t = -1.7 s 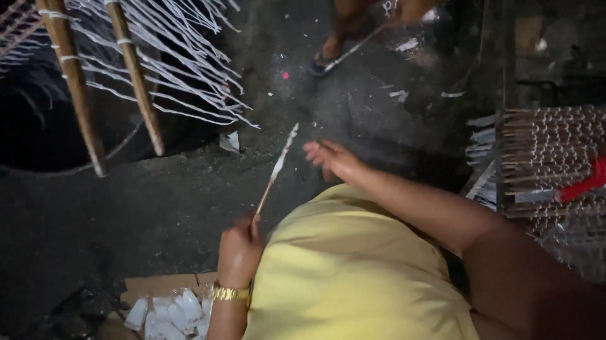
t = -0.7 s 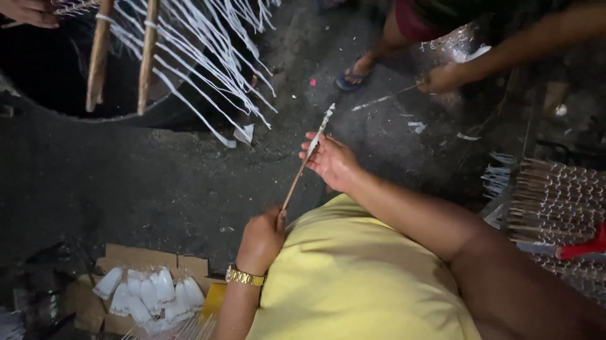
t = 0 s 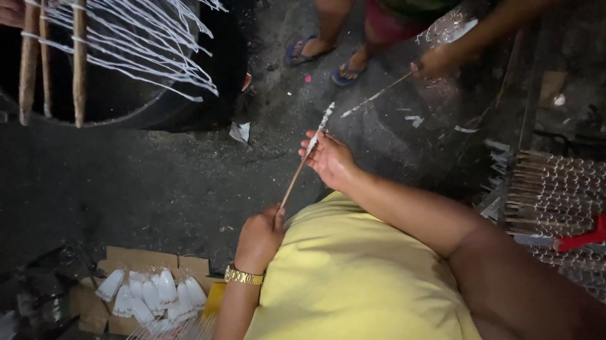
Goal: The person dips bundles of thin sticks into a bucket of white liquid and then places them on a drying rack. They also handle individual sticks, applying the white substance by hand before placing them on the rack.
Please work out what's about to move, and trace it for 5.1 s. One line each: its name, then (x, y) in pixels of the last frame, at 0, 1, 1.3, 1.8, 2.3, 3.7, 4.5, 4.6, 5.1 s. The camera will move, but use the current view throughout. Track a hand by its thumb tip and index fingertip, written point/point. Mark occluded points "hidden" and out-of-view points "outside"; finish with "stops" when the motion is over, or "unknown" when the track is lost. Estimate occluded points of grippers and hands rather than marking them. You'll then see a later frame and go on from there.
thin wooden stick with white wax coating: (301, 167) (304, 169) (309, 166) (300, 159) (282, 172) (283, 174) (280, 175) (278, 178) (262, 190)
small piece of white wax: (328, 113) (331, 109) (340, 105) (328, 99) (309, 117) (312, 119) (308, 122) (305, 124) (286, 138)
left hand: (283, 212)/(285, 210) (285, 213)/(286, 229) (284, 217)/(284, 208) (280, 222)/(278, 211) (259, 230)/(260, 219) (259, 234)/(261, 220) (254, 238)/(257, 222) (251, 240)/(255, 223) (238, 248)/(242, 233)
right hand: (321, 132)/(309, 133) (326, 125)/(317, 128) (338, 115)/(329, 116) (338, 100)/(326, 102) (322, 117)/(310, 118) (322, 122)/(310, 122) (320, 123)/(309, 125) (317, 125)/(306, 126) (300, 137)/(288, 139)

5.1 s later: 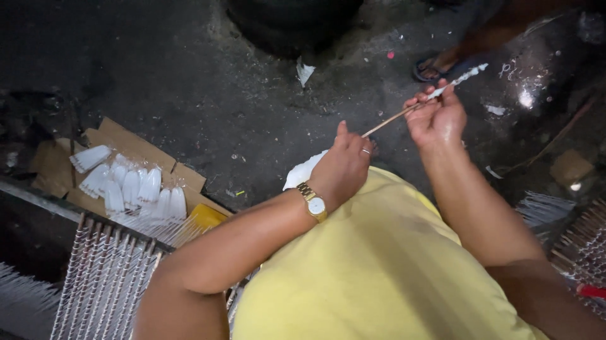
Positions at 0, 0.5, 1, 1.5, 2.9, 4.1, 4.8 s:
thin wooden stick with white wax coating: (396, 116) (363, 119) (354, 107) (306, 33) (290, 50) (310, 39) hidden
small piece of white wax: (472, 72) (435, 67) (423, 51) outside outside outside outside
left hand: (359, 158)/(362, 146) (317, 161)/(324, 140) (304, 152)/(313, 123) (302, 81)/(295, 71) (277, 122)/(273, 92) (284, 110)/(282, 85) (304, 113)/(294, 88)
right hand: (451, 85)/(442, 81) (415, 83)/(407, 79) (407, 68)/(399, 65) outside outside outside outside

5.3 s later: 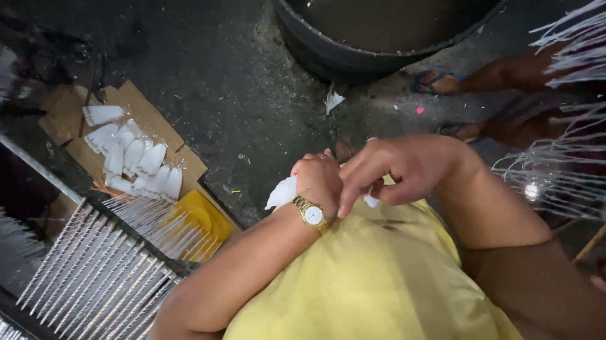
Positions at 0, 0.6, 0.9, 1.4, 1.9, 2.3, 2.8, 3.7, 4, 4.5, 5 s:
small piece of white wax: (371, 199) (368, 205) (368, 208) (370, 210) (372, 213) (369, 214) (361, 208) (374, 205) (374, 210) (372, 212) (380, 114)
right hand: (369, 195)/(341, 218) (365, 200)/(329, 224) (366, 206)/(350, 222) (371, 206)/(342, 228) (370, 213)/(361, 222) (364, 215)/(361, 220) (361, 205)/(326, 224) (373, 202)/(332, 227) (369, 208)/(330, 232) (370, 208)/(329, 230) (379, 104)/(354, 106)

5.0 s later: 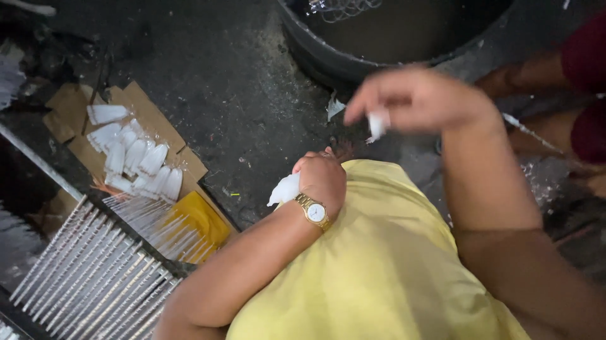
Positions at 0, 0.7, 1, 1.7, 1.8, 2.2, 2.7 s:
thin wooden stick with white wax coating: hidden (241, 204) (220, 255) (142, 287) (131, 292) (107, 238) (55, 227)
left hand: (330, 171)/(326, 154) (256, 261)/(249, 243) (245, 293)/(251, 289) (146, 301)/(146, 289) (139, 282)/(148, 274) (108, 225)/(120, 215) (57, 217)/(65, 207)
right hand: (377, 115)/(353, 117) (376, 16)/(364, 7) (234, 124)/(218, 118) (56, 117)/(70, 114) outside outside outside

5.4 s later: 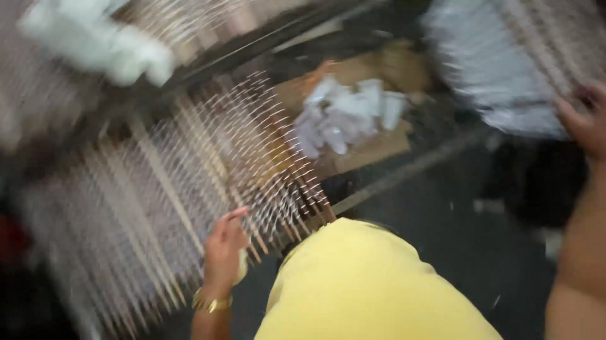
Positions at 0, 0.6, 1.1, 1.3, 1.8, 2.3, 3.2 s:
thin wooden stick with white wax coating: hidden (352, 144) (429, 332) outside outside outside outside
bundle of three wooden rods with hanging white wicks: (526, 57) (460, 240) outside outside outside outside outside
left hand: (233, 223)/(246, 212) (344, 176)/(346, 166) (370, 312)/(359, 290) (369, 329)/(372, 314) outside outside outside
right hand: (556, 106)/(571, 104) (503, 320)/(513, 315) outside outside outside outside outside

